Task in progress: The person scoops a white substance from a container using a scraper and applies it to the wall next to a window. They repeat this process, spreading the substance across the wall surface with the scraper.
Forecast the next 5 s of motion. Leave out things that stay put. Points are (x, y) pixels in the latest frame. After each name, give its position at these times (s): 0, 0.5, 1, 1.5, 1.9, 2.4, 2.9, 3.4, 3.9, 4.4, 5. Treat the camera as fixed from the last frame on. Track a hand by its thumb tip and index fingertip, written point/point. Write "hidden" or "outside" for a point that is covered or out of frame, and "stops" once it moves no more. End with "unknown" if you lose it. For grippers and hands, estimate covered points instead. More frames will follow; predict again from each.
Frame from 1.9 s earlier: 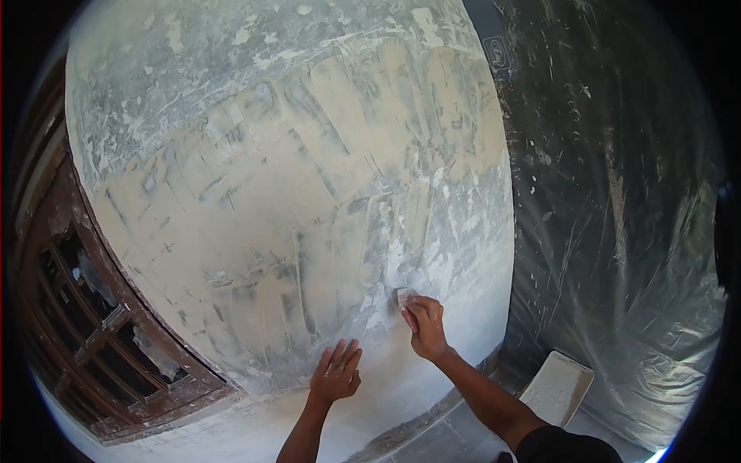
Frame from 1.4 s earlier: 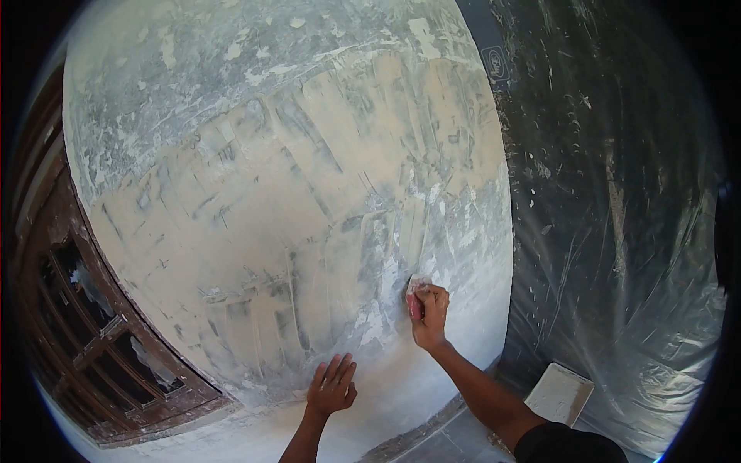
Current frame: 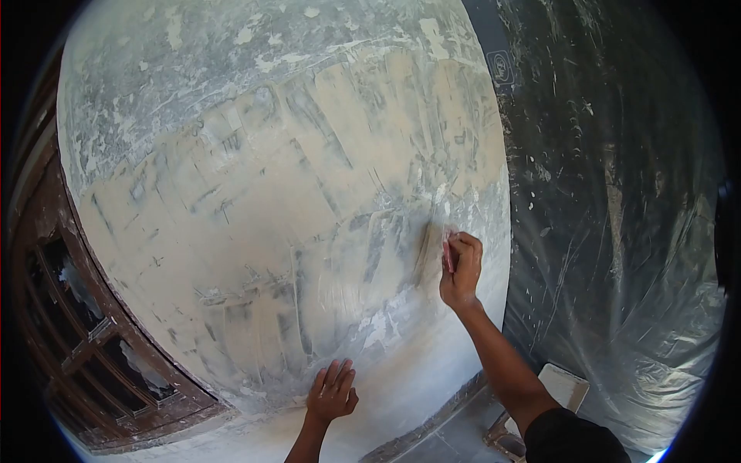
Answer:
red plastic scraper: (448, 249) (434, 311) (426, 299) (427, 220) (474, 229) (440, 302) (411, 274) (403, 333) (409, 263) (402, 242) (415, 285)
right hand: (451, 257)/(452, 240) (435, 319)/(435, 306) (427, 314)/(420, 303) (430, 235)/(428, 222) (475, 242)/(476, 225) (441, 312)/(441, 303) (423, 285)/(417, 275) (413, 342)/(407, 333) (412, 280)/(410, 266) (403, 253)/(405, 244) (417, 301)/(415, 289)

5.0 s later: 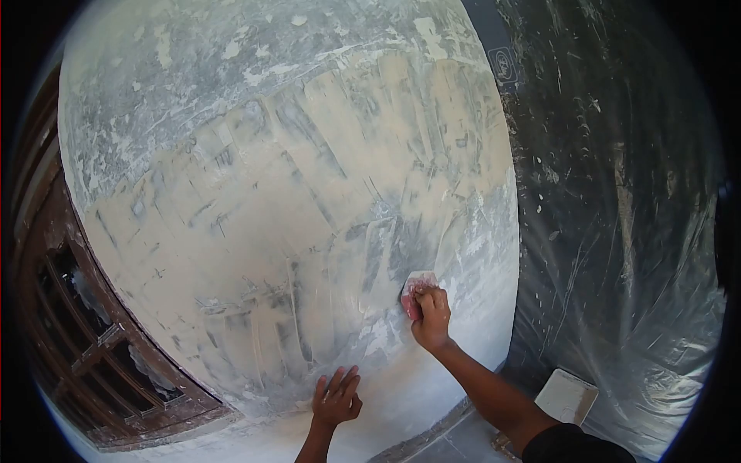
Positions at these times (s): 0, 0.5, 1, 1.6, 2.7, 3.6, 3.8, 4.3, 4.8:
red plastic scraper: (417, 293) (431, 233) (449, 240) (379, 234) (476, 214) (462, 238) (462, 239) (484, 233) (479, 230)
right hand: (419, 309)/(417, 297) (437, 248)/(437, 232) (455, 253)/(454, 238) (382, 256)/(378, 242) (479, 240)/(477, 216) (453, 254)/(466, 233) (455, 254)/(467, 230) (482, 248)/(487, 228) (484, 249)/(481, 223)

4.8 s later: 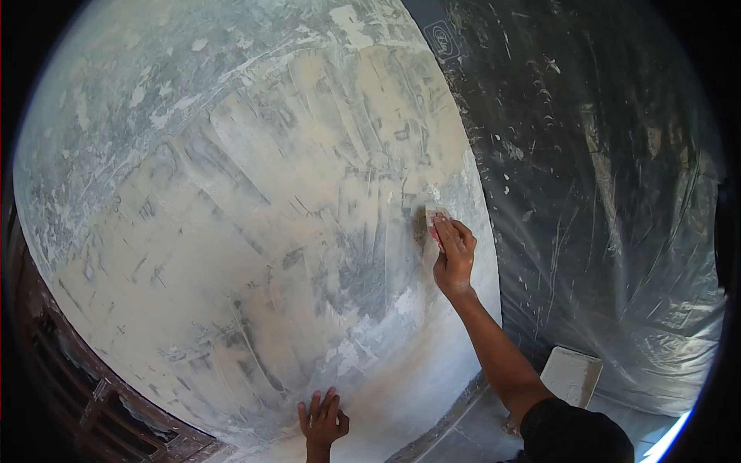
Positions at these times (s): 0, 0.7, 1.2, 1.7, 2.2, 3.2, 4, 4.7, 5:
red plastic scraper: (437, 228) (425, 261) (424, 285) (407, 271) (409, 302) (562, 424) (567, 427) (549, 357) (488, 216)
right hand: (447, 247)/(436, 221) (430, 267)/(428, 260) (428, 288)/(425, 280) (405, 290)/(399, 264) (406, 313)/(406, 292) (566, 420)/(564, 420) (569, 421)/(565, 421) (560, 355)/(553, 348) (495, 221)/(490, 210)

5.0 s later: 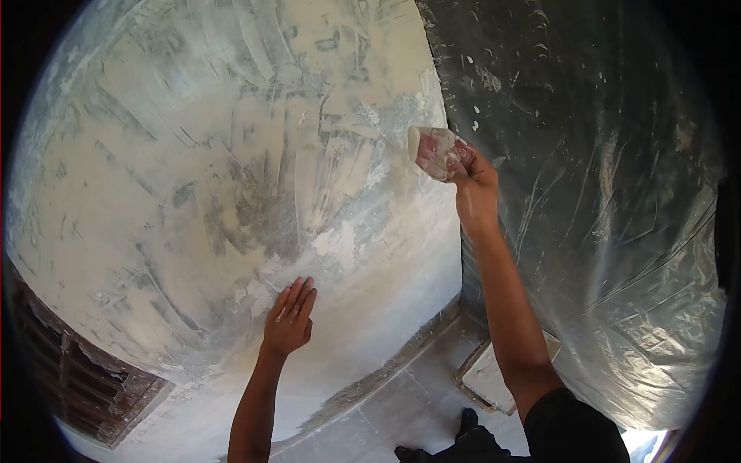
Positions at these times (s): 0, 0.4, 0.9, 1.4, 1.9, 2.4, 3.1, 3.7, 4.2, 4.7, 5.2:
red plastic scraper: (438, 153) (347, 216) (341, 222) (364, 227) (368, 171) (377, 190) (394, 183) (434, 106) (423, 89) (440, 125) (406, 138)
right hand: (445, 160)/(442, 145) (358, 236)/(344, 213) (357, 234)/(340, 205) (372, 245)/(360, 219) (373, 194)/(365, 162) (383, 204)/(374, 180) (402, 194)/(395, 168) (436, 127)/(437, 98) (427, 108)/(428, 79) (437, 145)/(441, 118) (405, 159)/(408, 121)

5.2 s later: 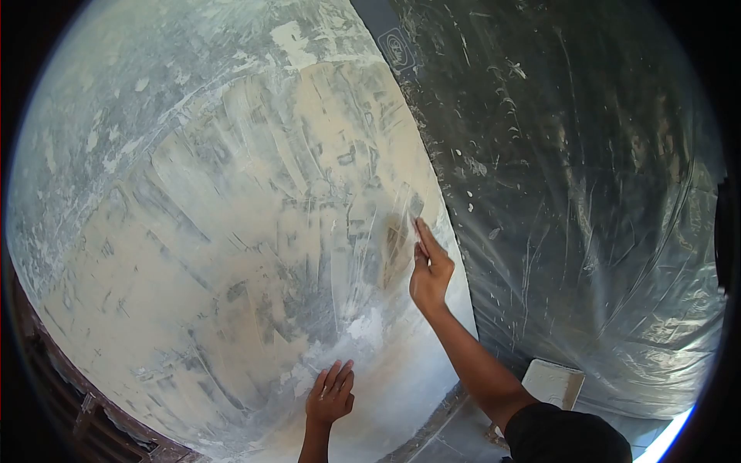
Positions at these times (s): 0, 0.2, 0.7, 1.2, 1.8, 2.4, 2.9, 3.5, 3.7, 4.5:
red plastic scraper: (418, 233) (395, 240) (407, 196) (428, 221) (376, 261) (376, 265) (414, 252) (408, 279) (360, 312) (518, 411)
left hand: (346, 388)/(348, 374) (346, 390)/(348, 374) (311, 413)/(313, 399) (311, 415)/(312, 401) (299, 421)/(301, 407) (301, 424)/(302, 411) (297, 422)/(301, 410) (301, 417)/(303, 406) (303, 416)/(301, 405) (458, 430)/(440, 421)
right hand: (419, 250)/(418, 219) (395, 257)/(396, 227) (404, 207)/(407, 184) (426, 238)/(430, 210) (377, 282)/(378, 253) (376, 284)/(378, 256) (413, 264)/(413, 238) (414, 290)/(409, 264) (366, 327)/(356, 304) (524, 410)/(521, 408)

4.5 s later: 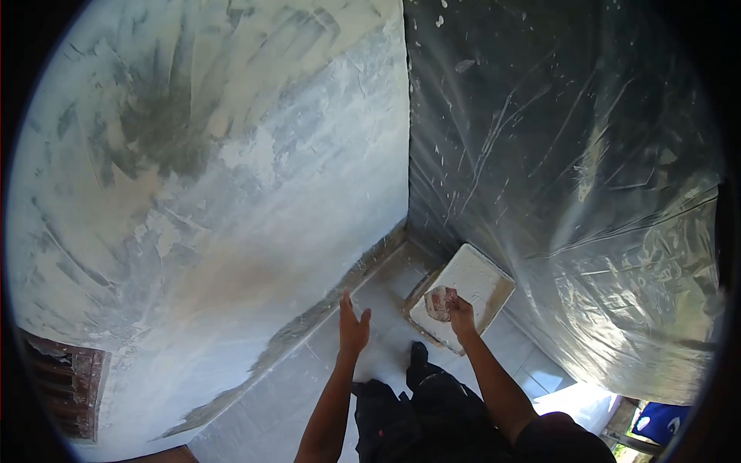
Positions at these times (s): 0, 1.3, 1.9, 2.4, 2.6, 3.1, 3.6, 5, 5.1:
red plastic scraper: (440, 303) (457, 334) (475, 315) (251, 176) (137, 111) (160, 105) (175, 141) (126, 140) (174, 155)
left hand: (368, 310)/(349, 293) (429, 331)/(433, 335) (414, 321)/(402, 312) (222, 315)/(199, 285) (167, 312)/(153, 285) (163, 313)/(158, 291) (164, 316)/(160, 293) (166, 326)/(158, 303) (170, 330)/(160, 304)
right hand: (446, 304)/(444, 300) (463, 333)/(460, 326) (484, 320)/(479, 305) (261, 186)/(253, 156) (157, 133)/(128, 101) (178, 138)/(154, 99) (186, 173)/(170, 134) (143, 166)/(114, 129) (181, 170)/(168, 126)

